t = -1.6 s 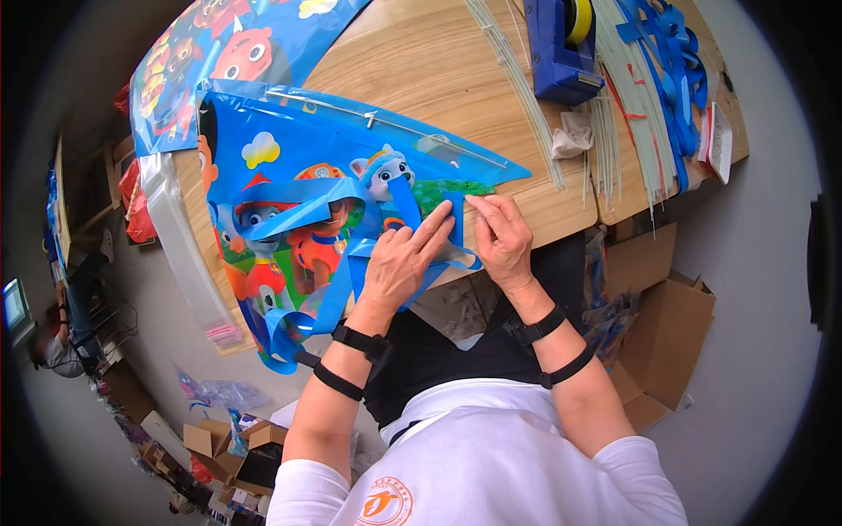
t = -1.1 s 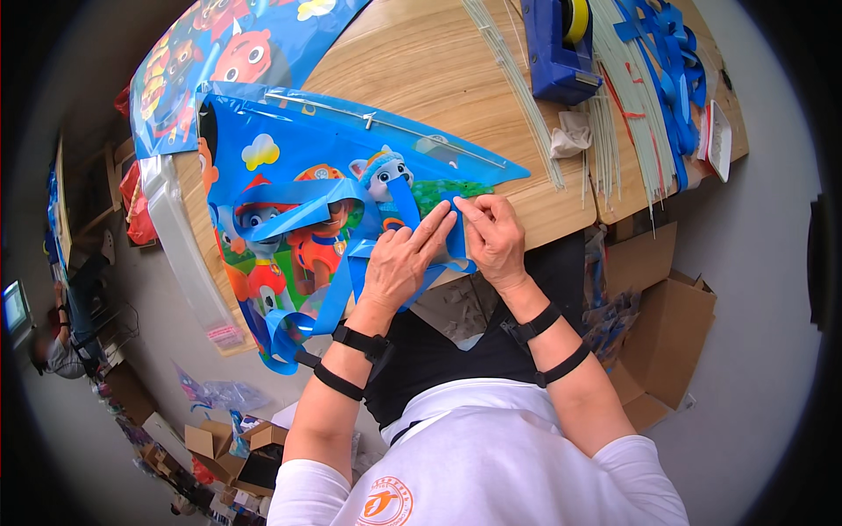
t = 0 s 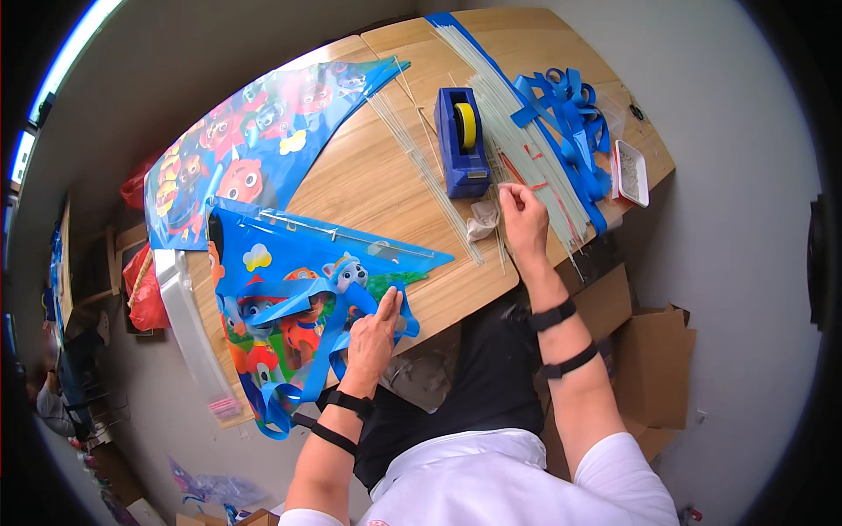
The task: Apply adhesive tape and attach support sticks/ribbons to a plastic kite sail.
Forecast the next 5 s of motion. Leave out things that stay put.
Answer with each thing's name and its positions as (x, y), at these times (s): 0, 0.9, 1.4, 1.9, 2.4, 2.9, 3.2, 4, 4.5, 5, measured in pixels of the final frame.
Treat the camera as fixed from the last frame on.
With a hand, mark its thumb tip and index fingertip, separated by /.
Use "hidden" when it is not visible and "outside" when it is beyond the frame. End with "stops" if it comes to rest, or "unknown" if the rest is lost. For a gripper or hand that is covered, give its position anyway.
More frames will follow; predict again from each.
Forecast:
piece of clear tape: hidden hidden hidden (479, 184) (462, 228) (402, 274) (402, 274) (405, 280) hidden hidden
right hand: (504, 190)/(501, 190) (484, 184)/(486, 192) (497, 196)/(496, 198) (479, 186)/(486, 190) (465, 231)/(465, 234) (405, 273)/(406, 277) (404, 272)/(404, 276) (406, 276)/(410, 276) (404, 260)/(420, 250) (405, 277)/(425, 267)

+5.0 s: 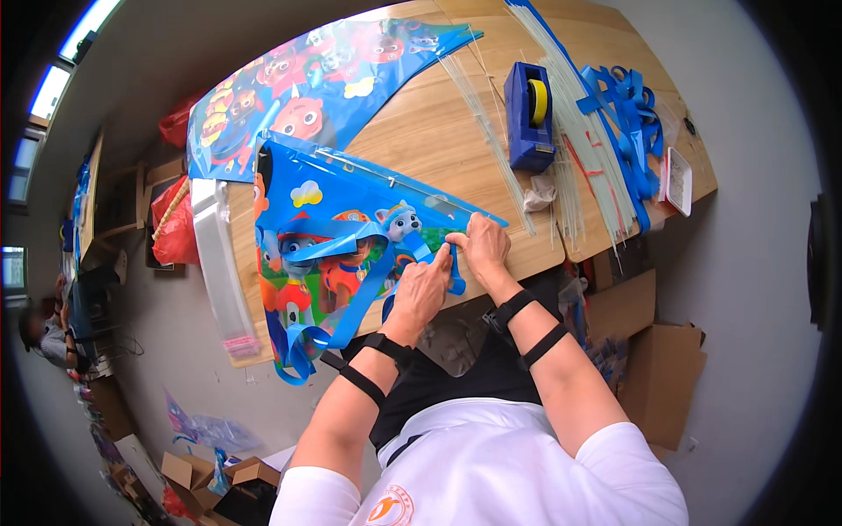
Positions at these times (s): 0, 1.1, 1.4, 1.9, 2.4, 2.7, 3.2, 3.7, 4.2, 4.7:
blue Paw Patrol kite sail: (349, 227) (464, 131) (466, 122) (447, 168) (438, 197) (425, 203) stops
blue ribbon streamer: (455, 272) (434, 375) (430, 353) (427, 333) hidden hidden hidden hidden hidden hidden
blue ribbon streamer: hidden hidden hidden hidden (372, 326) (349, 332) (362, 330) (367, 323) (361, 327) (368, 312)
spare blue ribbon strip: hidden hidden hidden hidden (312, 375) (340, 379) (369, 371) (366, 376) (361, 395) (342, 345)
left hand: (439, 276)/(444, 257) (500, 233)/(507, 229) (380, 355)/(422, 326) (347, 261)/(348, 269) (256, 365)/(245, 347) (344, 389)/(367, 401) (375, 386)/(408, 399) (370, 378)/(406, 384) (329, 363)/(350, 346) (313, 357)/(303, 331)
right hand: (450, 238)/(472, 232) (496, 372)/(505, 379) (422, 283)/(413, 261) (489, 391)/(495, 373) (402, 297)/(406, 289) (349, 378)/(350, 387) (370, 374)/(376, 375) (384, 363)/(383, 361) (395, 387)/(384, 389) (371, 303)/(383, 312)

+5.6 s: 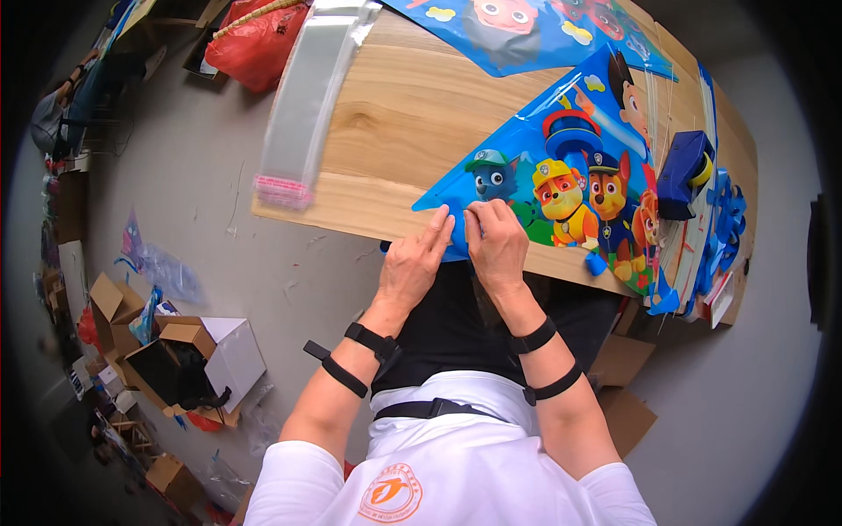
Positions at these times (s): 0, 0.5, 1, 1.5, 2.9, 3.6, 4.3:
piece of clear tape: hidden hidden hidden hidden (674, 208) (676, 219) (454, 205)
left hand: (428, 244)/(448, 216) (428, 247)/(447, 216) (427, 247)/(448, 215) (430, 245)/(450, 214) (407, 245)/(435, 211) (417, 242)/(440, 213) (432, 241)/(448, 213)
right hand: (471, 215)/(472, 205) (471, 218)/(464, 201) (468, 219)/(461, 204) (489, 217)/(480, 203) (677, 211)/(672, 210) (680, 221)/(676, 216) (458, 198)/(456, 199)

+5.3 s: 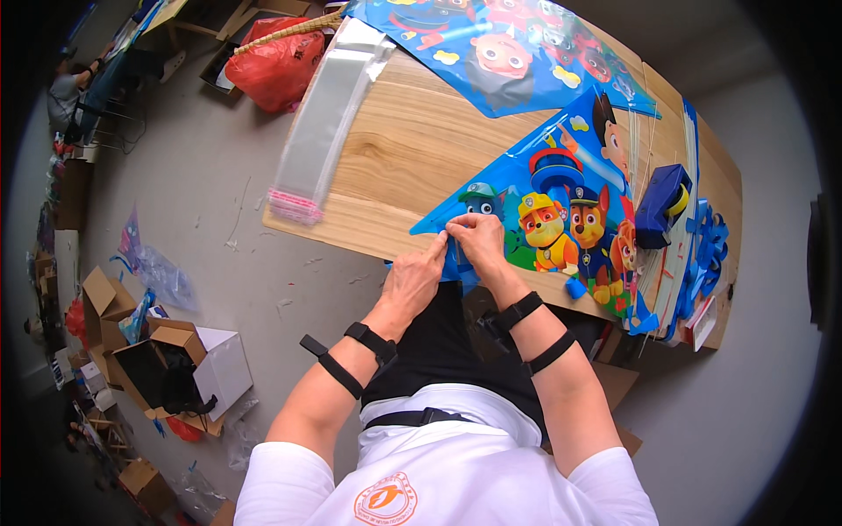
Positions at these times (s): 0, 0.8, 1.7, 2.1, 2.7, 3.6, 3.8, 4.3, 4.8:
blue Paw Patrol kite sail: (563, 204) (563, 204) (563, 204) (563, 204) (541, 196) (574, 225) (565, 236) (521, 215) (440, 150)
blue ribbon streamer: (453, 263) (450, 257) (506, 291) (486, 280) (461, 267) (501, 341) (503, 365) (546, 374) (491, 334)
spare blue ribbon strip: hidden hidden (575, 335) (734, 294) hidden hidden hidden hidden hidden
left hand: (428, 265)/(441, 239) (426, 266)/(439, 245) (535, 204)/(547, 197) (518, 254)/(519, 242) (474, 210)/(474, 188) (590, 181)/(636, 161) (593, 202)/(615, 188) (440, 100)/(470, 85) (233, 38)/(229, 26)
right hand: (450, 225)/(453, 223) (446, 220)/(468, 216) (598, 359)/(580, 365) (735, 297)/(728, 298) (641, 262)/(649, 257) (663, 321)/(676, 319) (673, 328)/(685, 326) (683, 350)/(691, 351) (708, 348)/(705, 348)

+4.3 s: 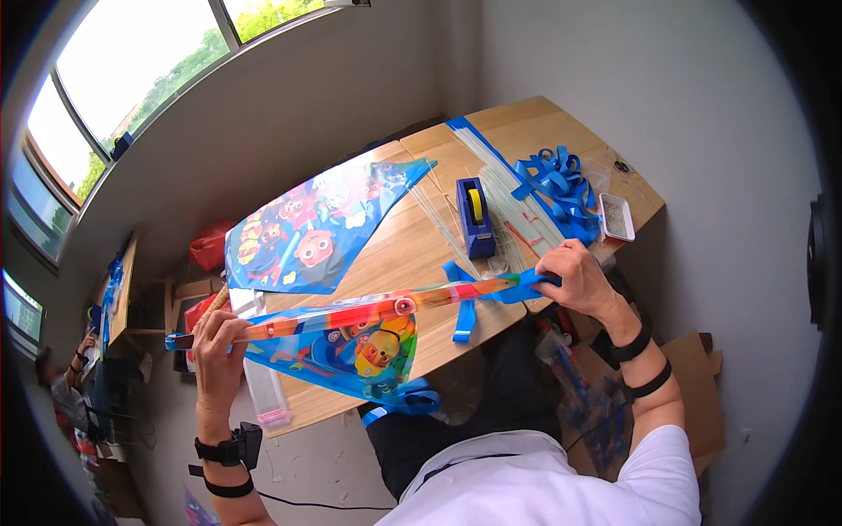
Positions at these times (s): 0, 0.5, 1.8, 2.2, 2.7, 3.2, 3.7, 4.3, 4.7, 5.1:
blue Paw Patrol kite sail: (355, 335) (293, 341) (267, 172) (354, 258) (392, 309) (389, 317) stops
blue ribbon streamer: (410, 401) (368, 404) (357, 308) (417, 289) (426, 237) stops
left hand: (244, 335)/(242, 326) (180, 351)/(176, 348) (177, 226)/(172, 220) (313, 330)/(313, 321) (369, 381)/(365, 367) (365, 401)/(363, 383) (372, 410)/(350, 387) (334, 403)/(333, 393) (336, 401)/(333, 395) (336, 404)/(335, 399)
right hand: (537, 282)/(543, 275) (595, 238)/(594, 242) (624, 154)/(633, 129) (522, 324)/(518, 308) (422, 349)/(413, 341) (427, 356)/(422, 353) (406, 339)/(403, 328) (399, 366)/(394, 357) (401, 359)/(397, 357) (404, 369)/(398, 365)

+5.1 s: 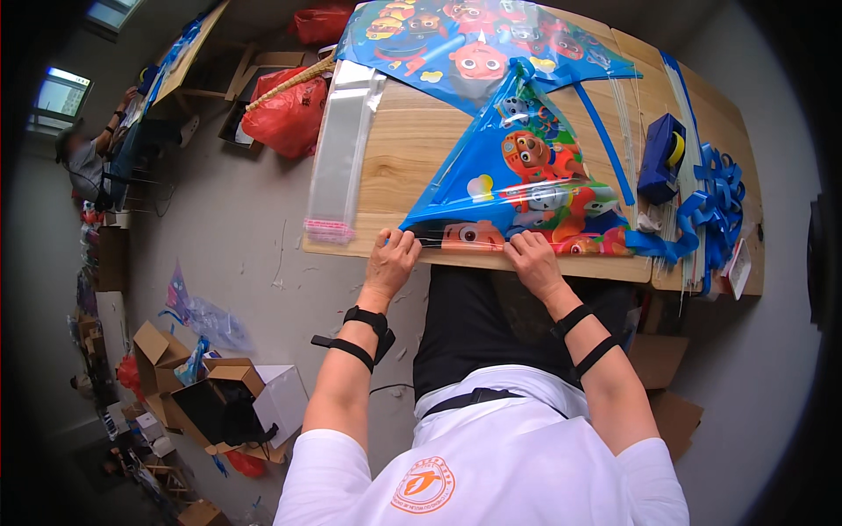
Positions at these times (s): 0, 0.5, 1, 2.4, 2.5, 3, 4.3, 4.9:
left hand: (411, 248)/(414, 243) (408, 255)/(408, 253) (407, 261)/(409, 255) (406, 264)/(407, 259) (405, 266)/(409, 259) (400, 268)/(405, 263) (486, 125)/(484, 121) (499, 139)/(496, 136)
right hand: (513, 254)/(510, 246) (496, 207)/(503, 179) (481, 173)/(470, 162) (538, 119)/(538, 110) (546, 107)/(542, 92) (535, 96)/(530, 100) (497, 120)/(515, 132) (527, 109)/(521, 130)

